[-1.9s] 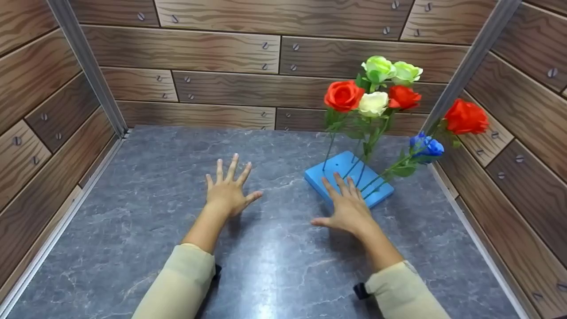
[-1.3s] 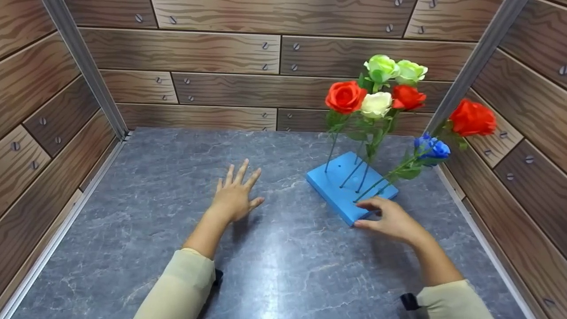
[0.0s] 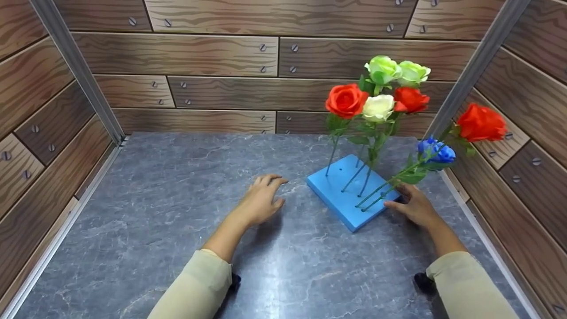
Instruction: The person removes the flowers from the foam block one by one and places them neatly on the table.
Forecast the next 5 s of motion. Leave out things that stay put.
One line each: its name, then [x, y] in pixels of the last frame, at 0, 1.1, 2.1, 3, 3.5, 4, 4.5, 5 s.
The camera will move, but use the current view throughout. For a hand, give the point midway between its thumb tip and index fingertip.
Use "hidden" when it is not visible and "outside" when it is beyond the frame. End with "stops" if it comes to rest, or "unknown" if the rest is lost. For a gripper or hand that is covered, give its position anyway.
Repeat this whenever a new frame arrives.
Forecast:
long-stemmed red rose: [416, 164] [416, 164] [416, 164] [415, 163] [416, 159] [415, 143] [414, 133] [402, 128]
left hand: [295, 193] [325, 190] [370, 204] [375, 203] [377, 200] [381, 198] [380, 199] [375, 200]

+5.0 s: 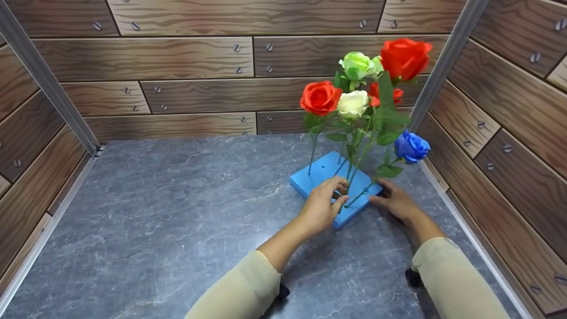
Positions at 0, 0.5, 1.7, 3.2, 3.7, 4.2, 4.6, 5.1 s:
long-stemmed red rose: [378, 122] [366, 120] [323, 126] [275, 131] [276, 137] [275, 145] [274, 155] [275, 169]
left hand: [356, 196] [350, 194] [318, 196] [286, 201] [285, 203] [285, 205] [286, 208] [288, 215]

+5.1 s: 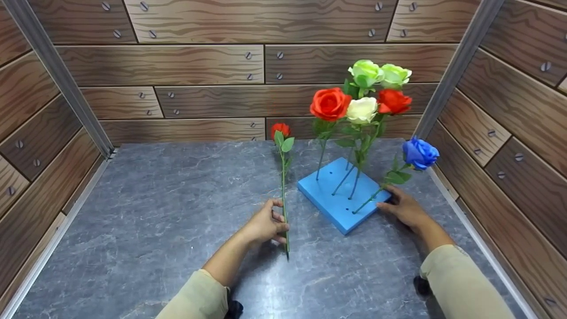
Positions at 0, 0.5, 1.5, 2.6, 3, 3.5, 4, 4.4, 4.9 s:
long-stemmed red rose: [283, 174] [284, 181] [289, 184] stops
left hand: [295, 220] [296, 222] [299, 228] [303, 227] [304, 218] [320, 213] [340, 212] [348, 207] [356, 209]

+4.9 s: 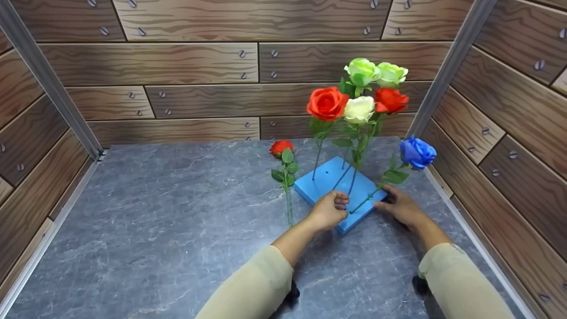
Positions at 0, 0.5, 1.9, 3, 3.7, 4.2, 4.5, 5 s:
blue rose: [392, 176] [392, 176] [387, 190] [374, 188] [370, 186] [370, 186] [374, 186] [369, 183]
left hand: [353, 209] [362, 208] [369, 213] [366, 211] [366, 210] stops

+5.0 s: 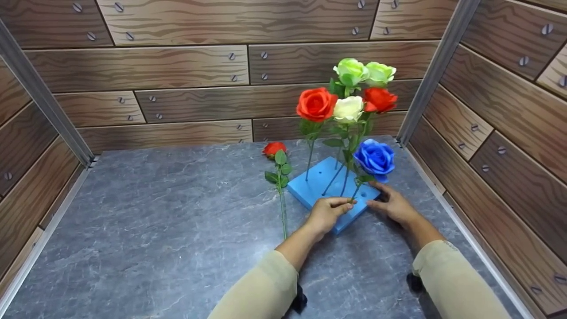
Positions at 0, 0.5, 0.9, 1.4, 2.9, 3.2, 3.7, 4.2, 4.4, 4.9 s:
blue rose: [361, 183] [370, 173] [369, 172] [367, 170] [346, 166] [341, 167] [335, 170] [330, 170] [324, 169] [311, 166]
left hand: [360, 205] [366, 203] [367, 204] [366, 208] [348, 211] [344, 211] [339, 214] [337, 214] [332, 213] [323, 210]

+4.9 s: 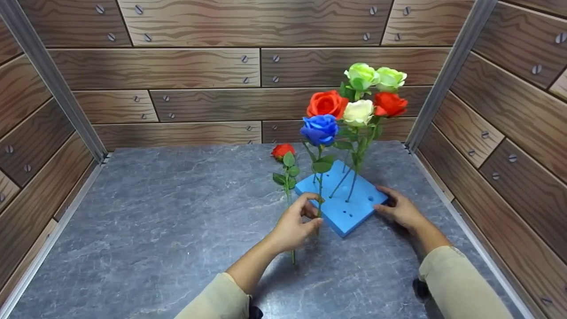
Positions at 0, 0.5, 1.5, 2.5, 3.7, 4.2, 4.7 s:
blue rose: [320, 168] [307, 164] [286, 162] [280, 170] [274, 187] [271, 192] [271, 195]
left hand: [330, 212] [321, 209] [304, 207] [293, 211] [287, 221] [284, 225] [284, 225]

